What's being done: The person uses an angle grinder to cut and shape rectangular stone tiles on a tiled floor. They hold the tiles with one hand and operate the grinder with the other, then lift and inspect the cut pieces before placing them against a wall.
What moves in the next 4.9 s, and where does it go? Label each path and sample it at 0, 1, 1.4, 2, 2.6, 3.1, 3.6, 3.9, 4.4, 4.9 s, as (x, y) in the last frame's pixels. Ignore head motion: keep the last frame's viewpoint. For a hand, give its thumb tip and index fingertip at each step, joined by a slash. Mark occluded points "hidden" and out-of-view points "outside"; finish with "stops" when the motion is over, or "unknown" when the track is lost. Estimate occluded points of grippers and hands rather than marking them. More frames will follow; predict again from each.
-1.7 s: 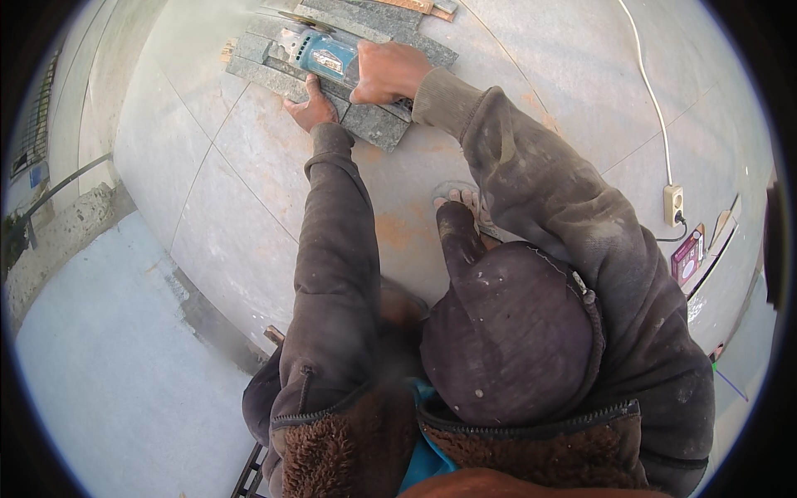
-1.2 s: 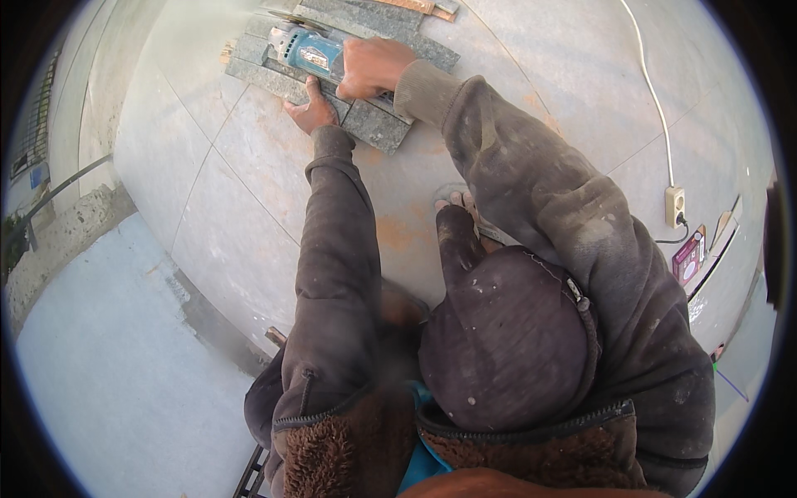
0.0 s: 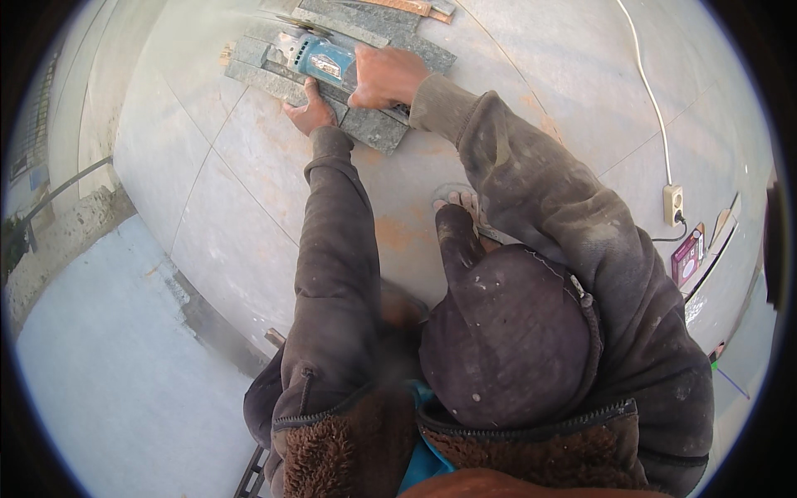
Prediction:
blue angle grinder: (329, 62) (335, 64) (328, 64) (327, 60) (337, 63) (346, 70) (356, 74) (363, 76) (363, 76) (349, 69)
right hand: (362, 97)/(370, 68) (369, 98)/(375, 71) (364, 97)/(370, 71) (363, 93)/(367, 66) (370, 99)/(378, 71) (377, 107)/(389, 76) (386, 114)/(398, 80) (393, 116)/(404, 83) (398, 115)/(406, 87) (386, 104)/(391, 77)

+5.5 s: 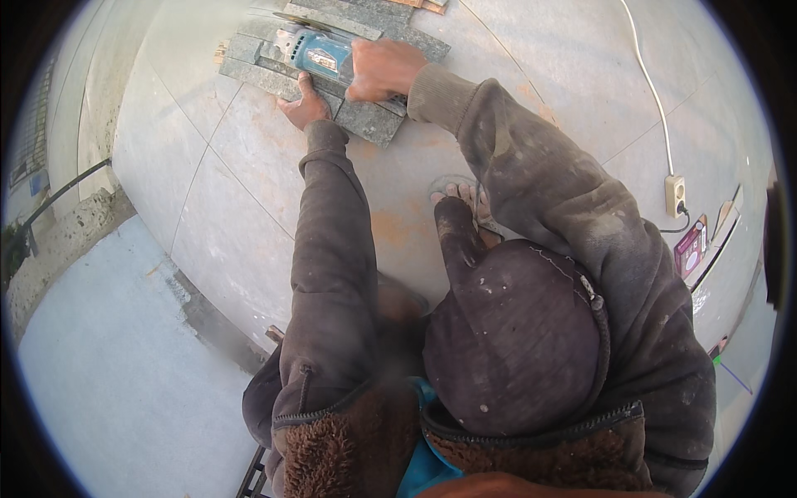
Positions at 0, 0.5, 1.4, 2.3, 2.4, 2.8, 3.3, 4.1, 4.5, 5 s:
blue angle grinder: (326, 56) (340, 60) (369, 74) (341, 61) (336, 61) (335, 58) (358, 69) (382, 79) (389, 83) (392, 84)
right hand: (361, 89)/(367, 63) (373, 96)/(382, 67) (405, 115)/(413, 78) (378, 96)/(383, 69) (374, 95)/(378, 68) (369, 94)/(376, 67) (392, 106)/(402, 76) (418, 121)/(424, 80) (426, 124)/(434, 92) (425, 126)/(430, 87)

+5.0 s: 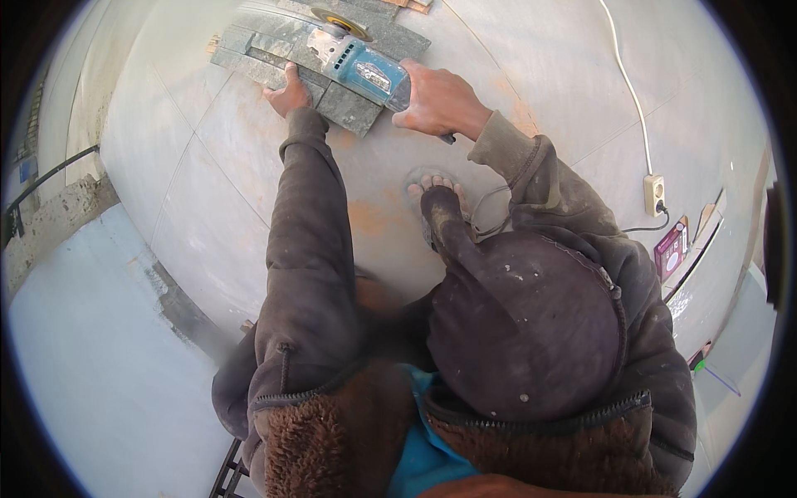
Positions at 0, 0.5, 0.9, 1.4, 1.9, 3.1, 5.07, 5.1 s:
blue angle grinder: (375, 75) (466, 14) (507, 24) (520, 17) outside (499, 71) (492, 61) (491, 61)
left hand: (291, 62)/(266, 87) (298, 60)/(271, 89) (495, 97)/(487, 70) (556, 129)/(507, 47) (531, 81)/(445, 8) (326, 60)/(317, 81) (332, 65)/(308, 82) (333, 65)/(308, 83)
right hand: (404, 115)/(411, 80) (457, 62)/(453, 32) (498, 70)/(473, 32) (508, 54)/(507, 16) outside (495, 96)/(495, 66) (489, 88)/(491, 64) (489, 88)/(491, 64)

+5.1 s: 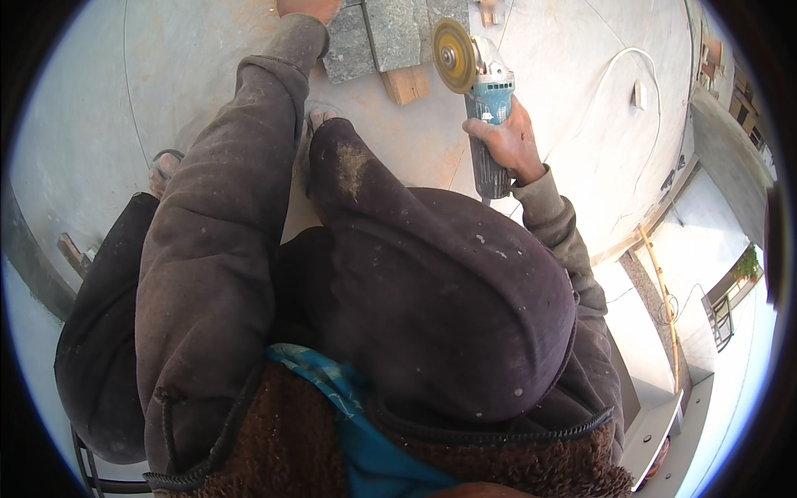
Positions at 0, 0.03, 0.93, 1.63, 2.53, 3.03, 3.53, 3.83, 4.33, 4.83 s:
blue angle grinder: (489, 106) (490, 106) (491, 94) (491, 73) (489, 50) (492, 60) (494, 75) (494, 85) (495, 96) (496, 98)
right hand: (470, 124)/(483, 103) (470, 125)/(482, 103) (470, 113)/(482, 93) (471, 91)/(481, 74) (468, 65)/(479, 53) (470, 78)/(481, 65) (474, 93)/(482, 77) (475, 104)/(483, 85) (475, 117)/(481, 99) (475, 119)/(482, 102)

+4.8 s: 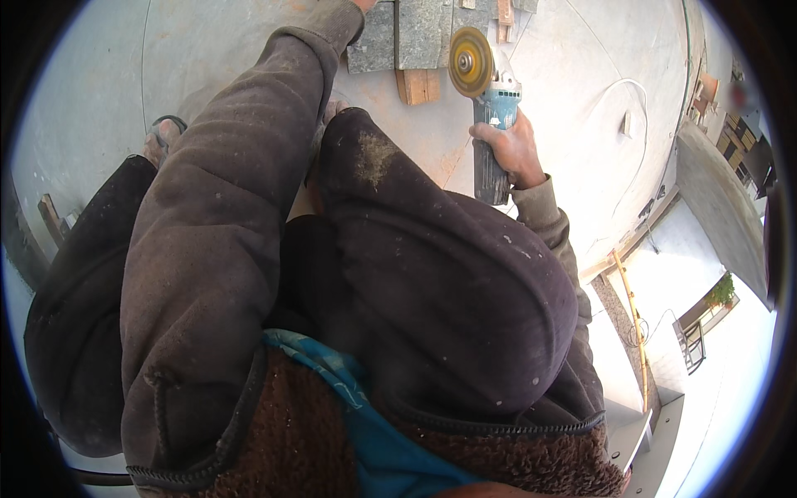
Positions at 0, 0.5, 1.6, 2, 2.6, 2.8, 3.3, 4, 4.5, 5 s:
blue angle grinder: (498, 113) (502, 93) (503, 70) (503, 75) (504, 92) (501, 95) (497, 110) (501, 87) (503, 67) (506, 56)
right hand: (477, 131)/(484, 116) (480, 109)/(486, 95) (481, 84)/(489, 77) (481, 91)/(489, 83) (483, 111)/(487, 97) (481, 115)/(485, 101) (477, 127)/(482, 113) (480, 101)/(487, 90) (481, 85)/(488, 76) (485, 72)/(491, 66)

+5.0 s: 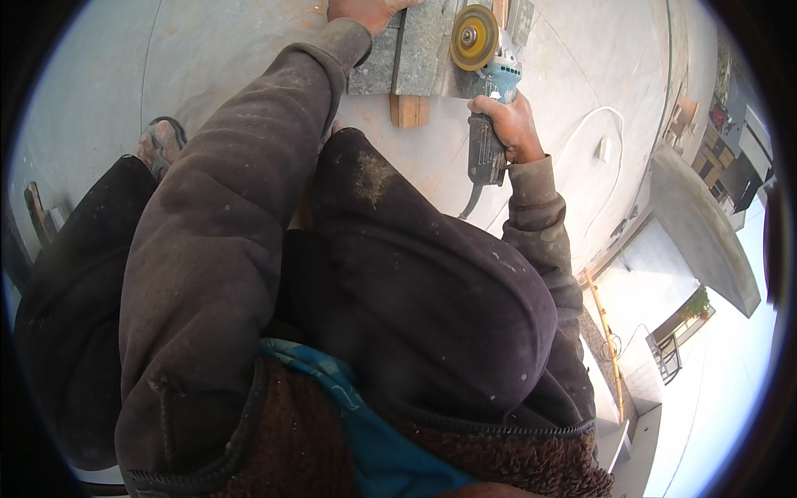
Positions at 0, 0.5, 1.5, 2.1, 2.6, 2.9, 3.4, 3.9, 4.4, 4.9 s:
blue angle grinder: (497, 87) (497, 79) (499, 59) (500, 41) (502, 33) (502, 28) (502, 34) (500, 42) (500, 57) (498, 54)
left hand: (392, 19)/outside (387, 17)/outside (383, 26)/(380, 6) stops
right hand: (476, 101)/(481, 95) (477, 93)/(481, 88) (480, 70)/(483, 67) (482, 51)/(482, 53) (484, 40)/(483, 44) (485, 33)/(483, 38) (484, 43)/(484, 46) (482, 52)/(481, 56) (481, 68)/(484, 69) (480, 66)/(482, 67)

